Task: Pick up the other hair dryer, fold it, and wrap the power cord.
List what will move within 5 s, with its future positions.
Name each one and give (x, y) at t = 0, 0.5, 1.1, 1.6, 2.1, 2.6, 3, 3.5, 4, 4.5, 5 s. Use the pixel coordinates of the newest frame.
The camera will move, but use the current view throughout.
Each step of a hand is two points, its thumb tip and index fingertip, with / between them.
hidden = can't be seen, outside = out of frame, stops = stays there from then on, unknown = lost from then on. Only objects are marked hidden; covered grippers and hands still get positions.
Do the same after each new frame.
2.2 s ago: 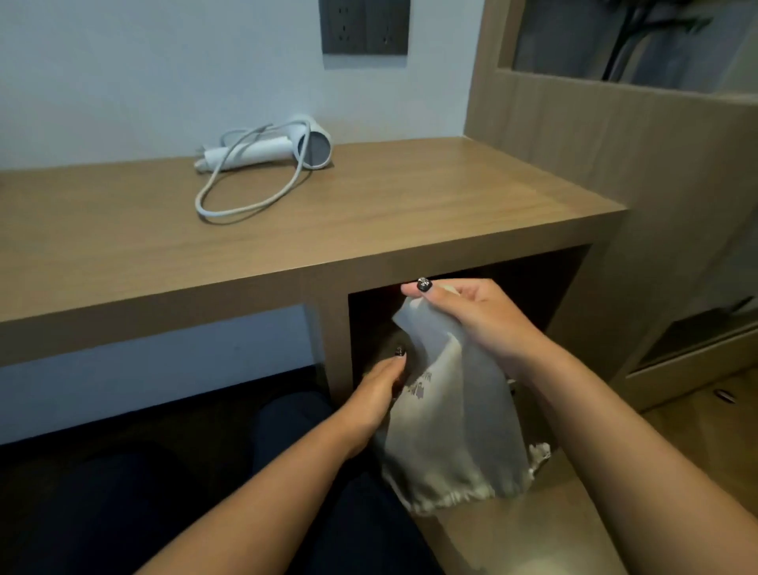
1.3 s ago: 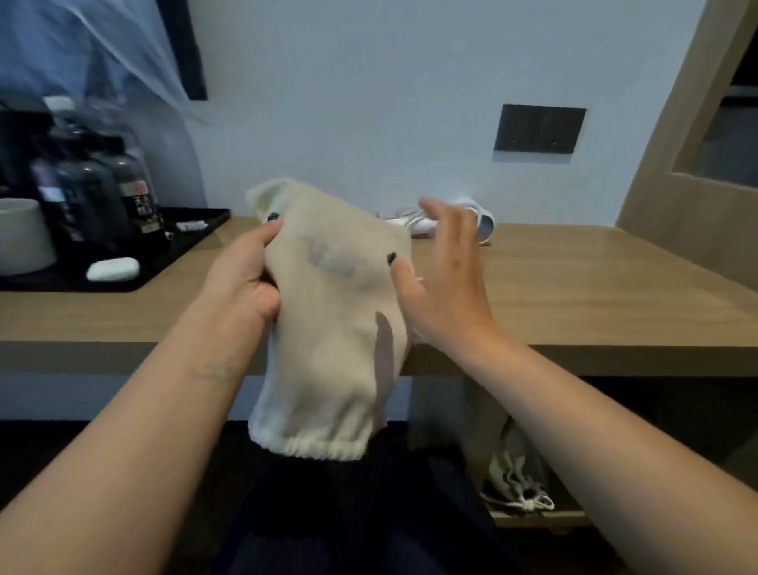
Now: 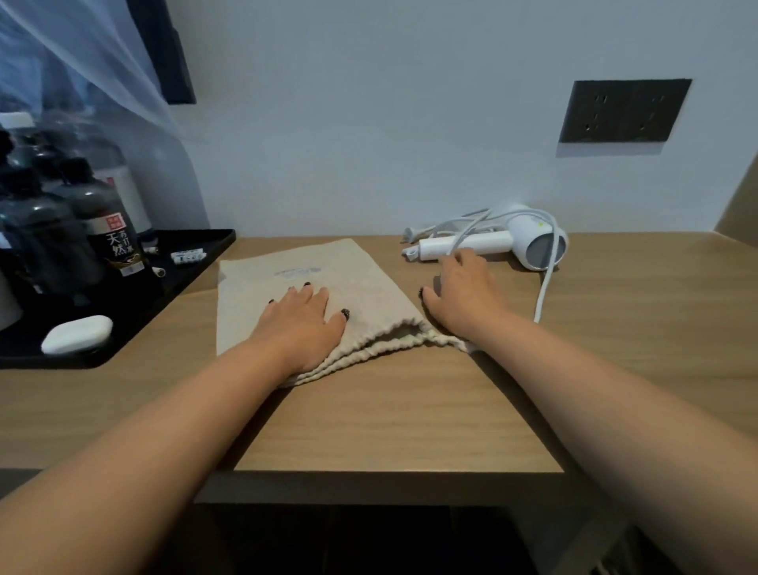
white folding hair dryer with cord: (509, 241) (509, 241) (511, 238) (464, 255) (377, 135) (330, 139) (414, 173) (457, 192) (380, 250) (372, 234) (368, 225)
left hand: (342, 309)/(326, 292) (420, 277)/(413, 252) (471, 255)/(451, 234) (418, 267)/(409, 234) (358, 197)/(342, 192) (328, 206)/(329, 205) (385, 242)/(372, 212) (347, 218)/(340, 198) (361, 265)/(375, 254) (355, 237)/(359, 247) (354, 232)/(359, 240)
right hand: (424, 282)/(444, 263) (496, 249)/(495, 261) (571, 208)/(564, 215) (557, 219)/(551, 227) (482, 270)/(481, 274) (412, 188)/(399, 190) (399, 202)/(394, 196) (455, 197)/(440, 202) (407, 248)/(402, 274) (420, 237)/(425, 278) (418, 228)/(421, 270)

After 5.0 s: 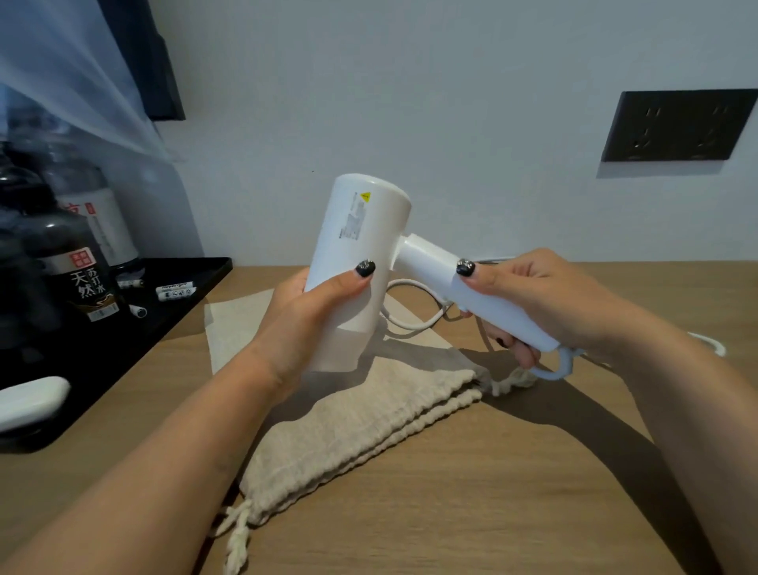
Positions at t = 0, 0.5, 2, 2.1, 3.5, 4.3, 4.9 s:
white folding hair dryer with cord: (388, 267) (369, 257) (439, 272) (441, 271) (334, 226) (415, 260) (443, 251)
left hand: (371, 277)/(375, 283) (354, 257)/(359, 260) (355, 259)/(402, 290) (357, 258)/(402, 289) (332, 253)/(321, 254) (408, 320)/(361, 265) (404, 317)/(387, 266)
right hand: (457, 274)/(455, 323) (427, 246)/(435, 309) (574, 184)/(522, 206) (567, 190)/(503, 220) (401, 289)/(393, 255) (469, 224)/(407, 329) (434, 248)/(422, 279)

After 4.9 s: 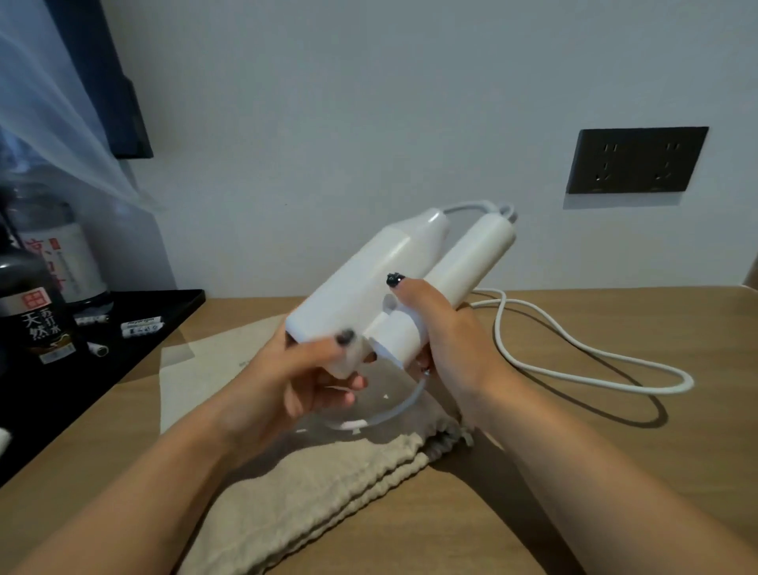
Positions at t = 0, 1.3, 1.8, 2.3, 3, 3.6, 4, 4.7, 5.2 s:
white folding hair dryer with cord: (400, 290) (320, 249) (423, 344) (404, 309) (297, 259) (355, 287) (393, 291) (386, 280) (353, 285)
left hand: (355, 364)/(350, 304) (239, 289)/(325, 297) (292, 365)/(361, 347) (302, 339)/(363, 316) (271, 292)/(250, 252) (337, 349)/(309, 252) (345, 332)/(359, 263) (363, 409)/(383, 328) (359, 365)/(337, 280)
right hand: (388, 290)/(382, 318) (414, 261)/(390, 256) unknown

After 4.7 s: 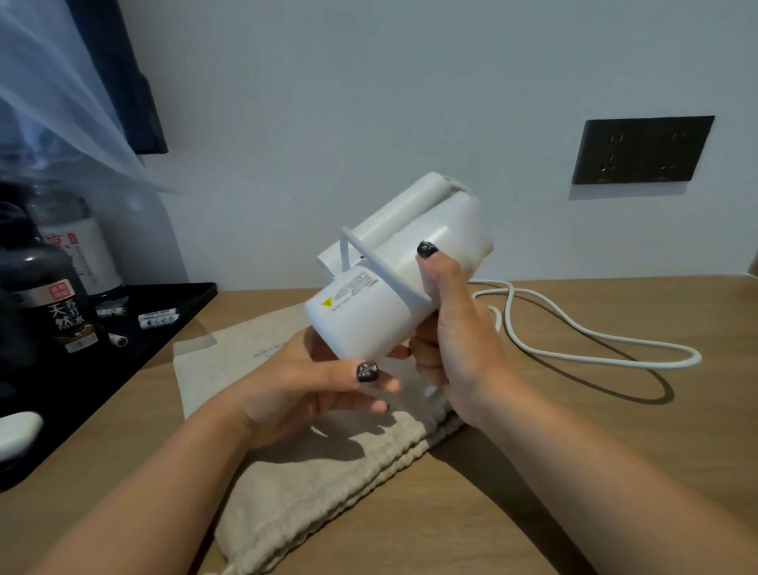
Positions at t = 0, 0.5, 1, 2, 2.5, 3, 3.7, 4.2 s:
white folding hair dryer with cord: (400, 267) (368, 273) (352, 252) (402, 273) (401, 278) (400, 284) (357, 262) (366, 268)
left hand: (382, 387)/(397, 314) (376, 347)/(350, 269) (383, 336)/(312, 252) (349, 319)/(331, 258) unknown
right hand: (416, 253)/(413, 306) (391, 278)/(407, 333) (391, 273)/(413, 340) (373, 282)/(363, 343) unknown

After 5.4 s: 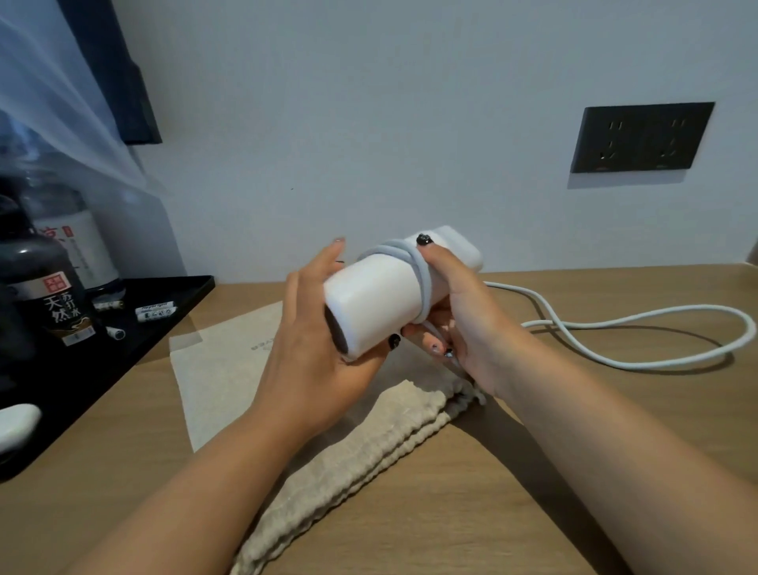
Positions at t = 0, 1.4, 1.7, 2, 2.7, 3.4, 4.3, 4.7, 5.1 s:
white folding hair dryer with cord: (397, 287) (357, 262) (380, 265) (383, 281) (399, 272) (370, 265) (357, 269) (394, 291) (400, 298)
left hand: (394, 349)/(347, 243) (375, 336)/(332, 315) (373, 349)/(345, 280) (345, 348)/(328, 286) (373, 345)/(364, 294) (338, 292)/(309, 262) (359, 318)/(301, 259) (379, 357)/(347, 279) (381, 355)/(356, 278)
right hand: (416, 245)/(392, 288) (393, 281)/(415, 353) (393, 263)/(392, 345) (405, 246)/(377, 329) (413, 255)/(423, 300) (408, 268)/(420, 317) (436, 259)/(422, 329) (419, 257)/(416, 326) (422, 257)/(425, 305)

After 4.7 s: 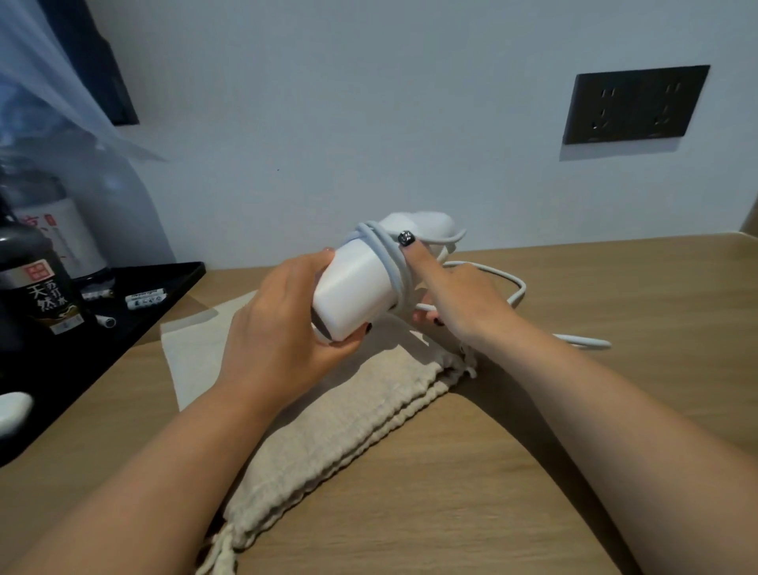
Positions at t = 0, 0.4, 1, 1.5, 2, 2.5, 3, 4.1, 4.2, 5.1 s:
white folding hair dryer with cord: (381, 268) (387, 274) (375, 258) (356, 233) (346, 233) (369, 239) (391, 255) (372, 265) (372, 264) (362, 269)
left hand: (368, 334)/(333, 257) (370, 332)/(341, 255) (346, 291)/(359, 279) (355, 307)/(342, 284) (363, 305)/(315, 268) (353, 316)/(318, 246) (332, 316)/(333, 249) (359, 350)/(365, 305) (363, 357)/(354, 288) (359, 324)/(304, 234)
right hand: (405, 232)/(405, 303) (409, 231)/(413, 281) (382, 242)/(395, 290) (390, 236)/(421, 300) (390, 235)/(378, 306) (393, 232)/(366, 303) (408, 206)/(359, 293) (390, 238)/(373, 281) (381, 251)/(386, 296) (363, 262)/(375, 294)

